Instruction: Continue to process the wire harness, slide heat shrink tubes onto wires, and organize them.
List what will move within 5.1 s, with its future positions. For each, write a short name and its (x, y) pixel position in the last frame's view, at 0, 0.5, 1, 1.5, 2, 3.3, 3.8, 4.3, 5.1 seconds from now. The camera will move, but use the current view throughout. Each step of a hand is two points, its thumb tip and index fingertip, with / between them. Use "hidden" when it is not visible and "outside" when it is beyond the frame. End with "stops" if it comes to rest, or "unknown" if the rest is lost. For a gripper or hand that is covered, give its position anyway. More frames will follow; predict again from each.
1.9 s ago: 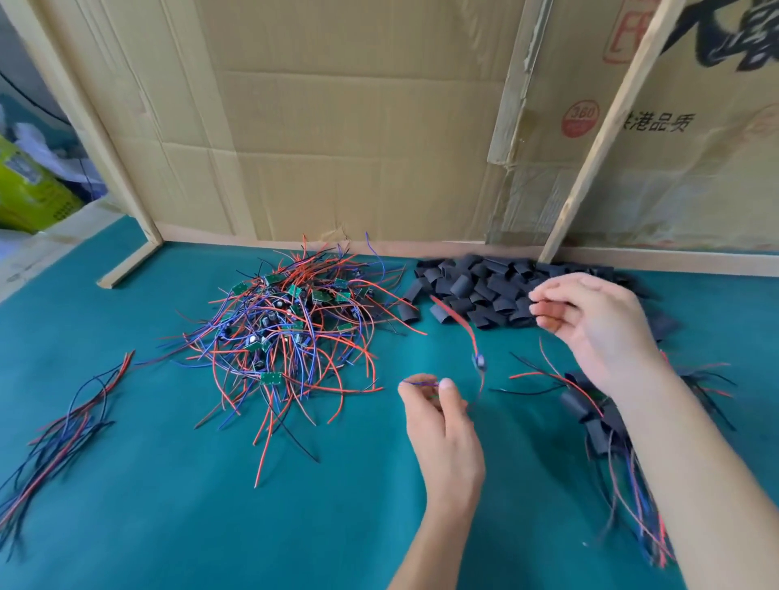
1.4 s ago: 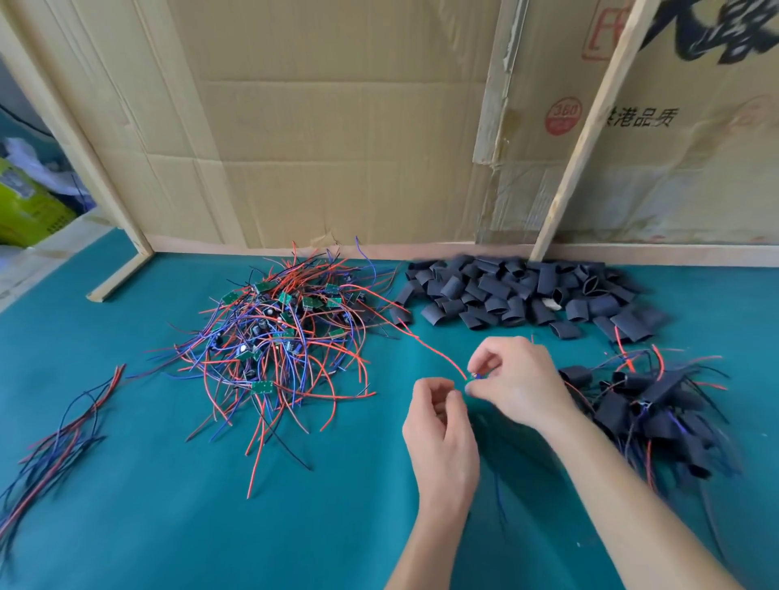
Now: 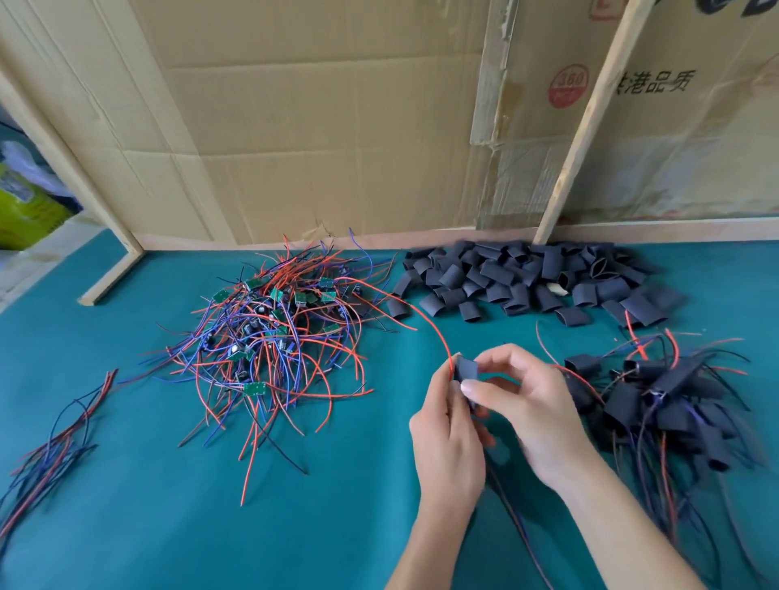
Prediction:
small circuit board with wires: (456, 380) (488, 387) (510, 407) (482, 422) (497, 396) (548, 386) hidden hidden hidden
black heat shrink tube: (466, 370) (544, 344) (563, 325) (522, 372) (539, 363) (548, 374) hidden hidden hidden
small circuit board with wires: (329, 296) (329, 296) (329, 296) (329, 296) (329, 296) (329, 296) (329, 296) (339, 306) (479, 316)
left hand: (454, 386)/(474, 361) (479, 405)/(504, 366) (508, 417)/(526, 387) (503, 400)/(504, 396) (498, 405)/(498, 395) (517, 395)/(500, 436) (490, 398)/(489, 429) (478, 405)/(484, 424) (440, 376)/(464, 368)
right hand: (466, 389)/(476, 376) (541, 347)/(539, 326) (561, 323)/(573, 304) (516, 367)/(522, 355) (537, 354)/(542, 344) (531, 370)/(533, 365) (463, 344)/(463, 344) (388, 330)/(380, 331) (555, 302)/(530, 306)

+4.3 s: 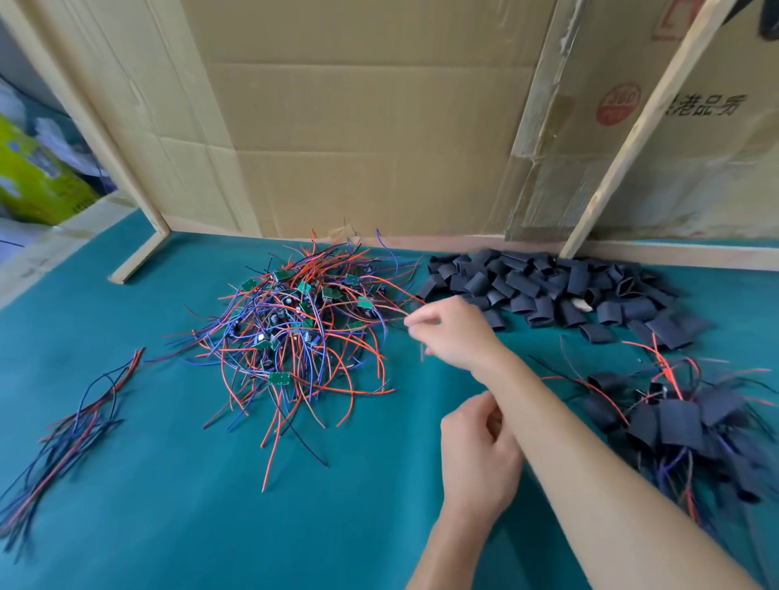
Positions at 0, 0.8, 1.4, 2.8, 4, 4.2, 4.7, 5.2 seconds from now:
small circuit board with wires: (364, 303) (514, 324) (472, 417) (458, 412) (455, 416) (456, 418) (483, 420) (513, 392)
black heat shrink tube: (494, 319) (494, 319) (494, 319) (497, 411) (565, 360) (552, 362) (502, 385) (534, 380)
left hand: (502, 412)/(509, 431) (470, 379)/(492, 374) (487, 399)/(499, 400) (471, 387)/(481, 373) (466, 384)/(483, 371) (471, 385)/(486, 373) (506, 426)/(504, 384) (509, 409)/(513, 405)
right hand: (415, 330)/(406, 331) (599, 315)/(574, 316) (533, 416)/(523, 426) (502, 417)/(509, 421) (575, 355)/(584, 366) (561, 357)/(576, 366) (501, 393)/(505, 382) (533, 381)/(544, 374)

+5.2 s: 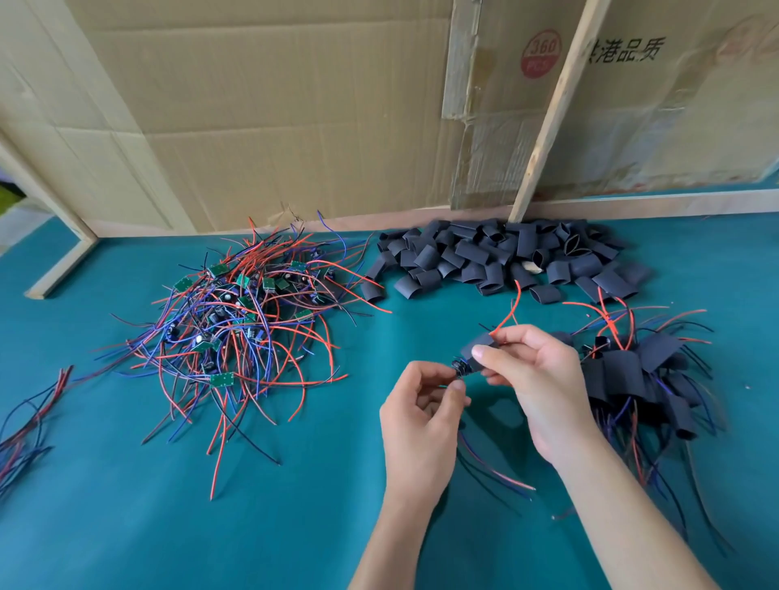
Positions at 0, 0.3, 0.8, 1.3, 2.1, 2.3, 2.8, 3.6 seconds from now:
black heat shrink tube: (478, 352) (478, 354) (475, 353) (478, 354) (474, 359) (474, 364) (476, 368) (458, 369)
left hand: (456, 384)/(457, 380) (451, 384)/(452, 378) (441, 380)/(441, 366) (441, 379)/(443, 364) (449, 387)/(452, 379) (450, 393)/(455, 384) (464, 389)/(463, 388) (453, 382)/(444, 384)
right hand: (478, 352)/(488, 344) (481, 354)/(483, 344) (479, 366)/(478, 337) (485, 364)/(482, 338) (485, 370)/(477, 339) (481, 379)/(474, 344) (478, 375)/(472, 343) (463, 359)/(441, 351)

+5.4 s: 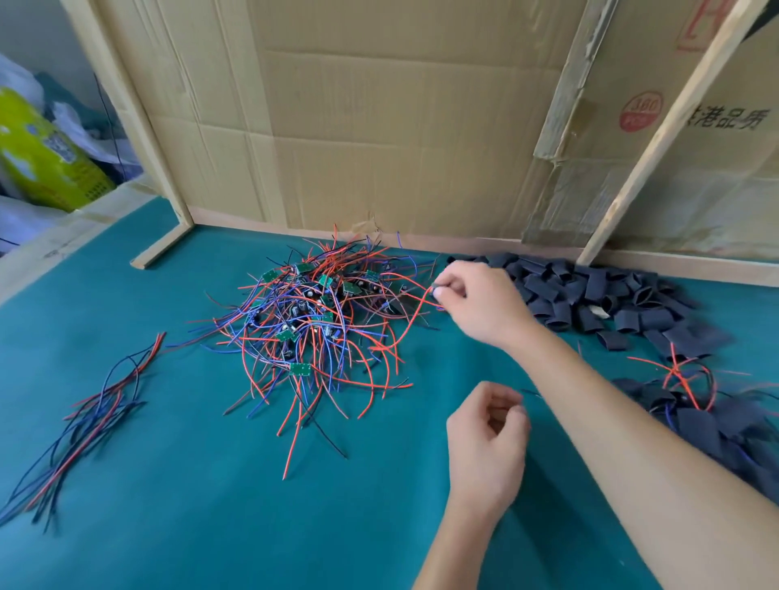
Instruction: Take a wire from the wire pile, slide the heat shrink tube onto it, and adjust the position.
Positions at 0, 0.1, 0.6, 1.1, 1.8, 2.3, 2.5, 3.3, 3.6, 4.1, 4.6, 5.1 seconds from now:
small circuit board with wires: (408, 304) (466, 294) (507, 388) (492, 403) (499, 402) (504, 407) (506, 408) (524, 428) (529, 434) stops
black heat shrink tube: (469, 314) (469, 314) (469, 314) (473, 326) (534, 382) (547, 381) (564, 380) (630, 350) (640, 350) (650, 354) (655, 358) (653, 361)
left hand: (508, 419)/(521, 412) (512, 415)/(520, 406) (498, 381)/(519, 383) (490, 407)/(507, 386) (503, 389)/(515, 376) (510, 396)/(536, 372) (513, 397)/(529, 372) (536, 417)/(570, 394) (543, 428)/(573, 404) (543, 427)/(572, 405) stops
right hand: (438, 290)/(436, 291) (474, 257)/(467, 260) (514, 389)/(499, 401) (476, 327)/(476, 320) (517, 383)/(527, 372) (520, 388)/(540, 381) (544, 378)/(560, 369) (638, 345)/(650, 355) (644, 343)/(663, 350) (658, 339)/(674, 346) (656, 342)/(682, 353) (650, 344)/(679, 348)

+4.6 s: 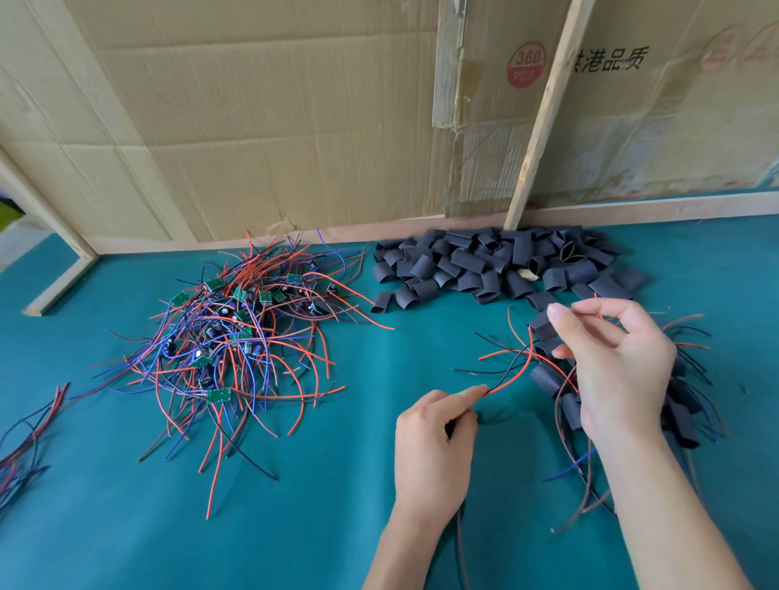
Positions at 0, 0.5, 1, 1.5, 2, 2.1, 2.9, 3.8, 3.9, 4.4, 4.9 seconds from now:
small circuit board with wires: (452, 425) (452, 425) (440, 417) (443, 409) (459, 388) (471, 393) (461, 402) hidden hidden hidden hidden
black heat shrink tube: (545, 327) (544, 331) (510, 347) (468, 372) (479, 369) (481, 369) (462, 391) hidden hidden hidden hidden
small circuit board with wires: hidden hidden hidden hidden hidden hidden hidden (301, 310) (301, 310) (325, 306) (370, 422)
left hand: (465, 410)/(488, 386) (464, 409)/(488, 386) (454, 401)/(475, 389) (455, 400)/(451, 377) (457, 403)/(461, 393) (463, 408)/(472, 399) (452, 405)/(460, 393) (448, 402)/(459, 396) (444, 404)/(456, 393) (410, 385)/(420, 377) (394, 380)/(387, 363)
right hand: (558, 306)/(581, 313) (553, 309)/(577, 309) (512, 330)/(539, 311) (466, 360)/(479, 344) (475, 352)/(490, 350) (478, 351)/(492, 351) (447, 370)/(457, 372) (543, 288)/(552, 272) (409, 329)/(402, 323) (389, 339)/(395, 334) (512, 435)/(489, 417)

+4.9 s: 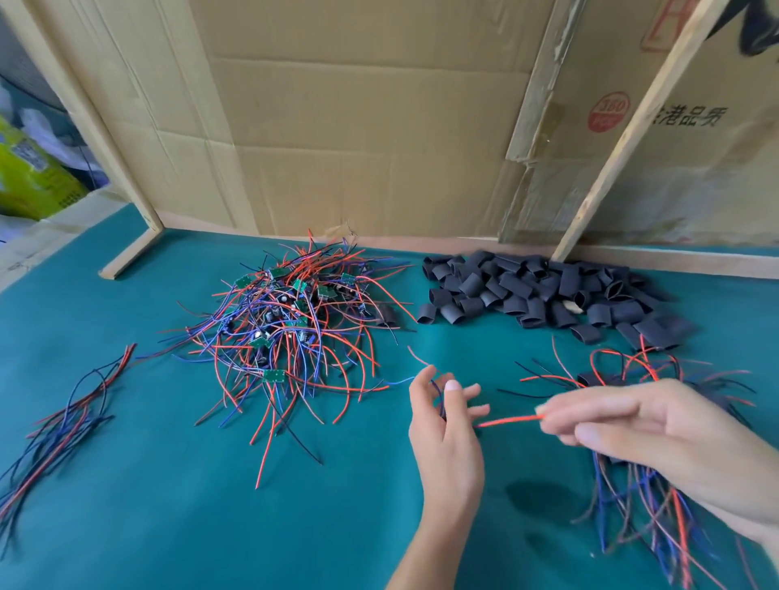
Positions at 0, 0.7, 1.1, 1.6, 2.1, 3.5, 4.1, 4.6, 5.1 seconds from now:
small circuit board with wires: (446, 414) (458, 413) (466, 414) (488, 414) (472, 411) (515, 427) (512, 425) (509, 403) (512, 392)
black heat shrink tube: (452, 313) (452, 312) (479, 355) (498, 381) (502, 452) (561, 349) (530, 384) (555, 365) (509, 384)
left hand: (448, 384)/(443, 367) (459, 416)/(458, 381) (468, 389)/(478, 376) (490, 390)/(516, 398) (464, 390)/(479, 366) (522, 414)/(543, 415) (525, 414)/(536, 425) (507, 417)/(517, 399) (501, 403)/(499, 397)
right hand: (583, 446)/(553, 429) (443, 314)/(460, 307) (481, 347)/(497, 360) (498, 396)/(517, 394) (500, 472)/(496, 451) (575, 335)/(583, 336) (532, 379)/(541, 346) (562, 359)/(574, 345) (512, 374)/(531, 363)

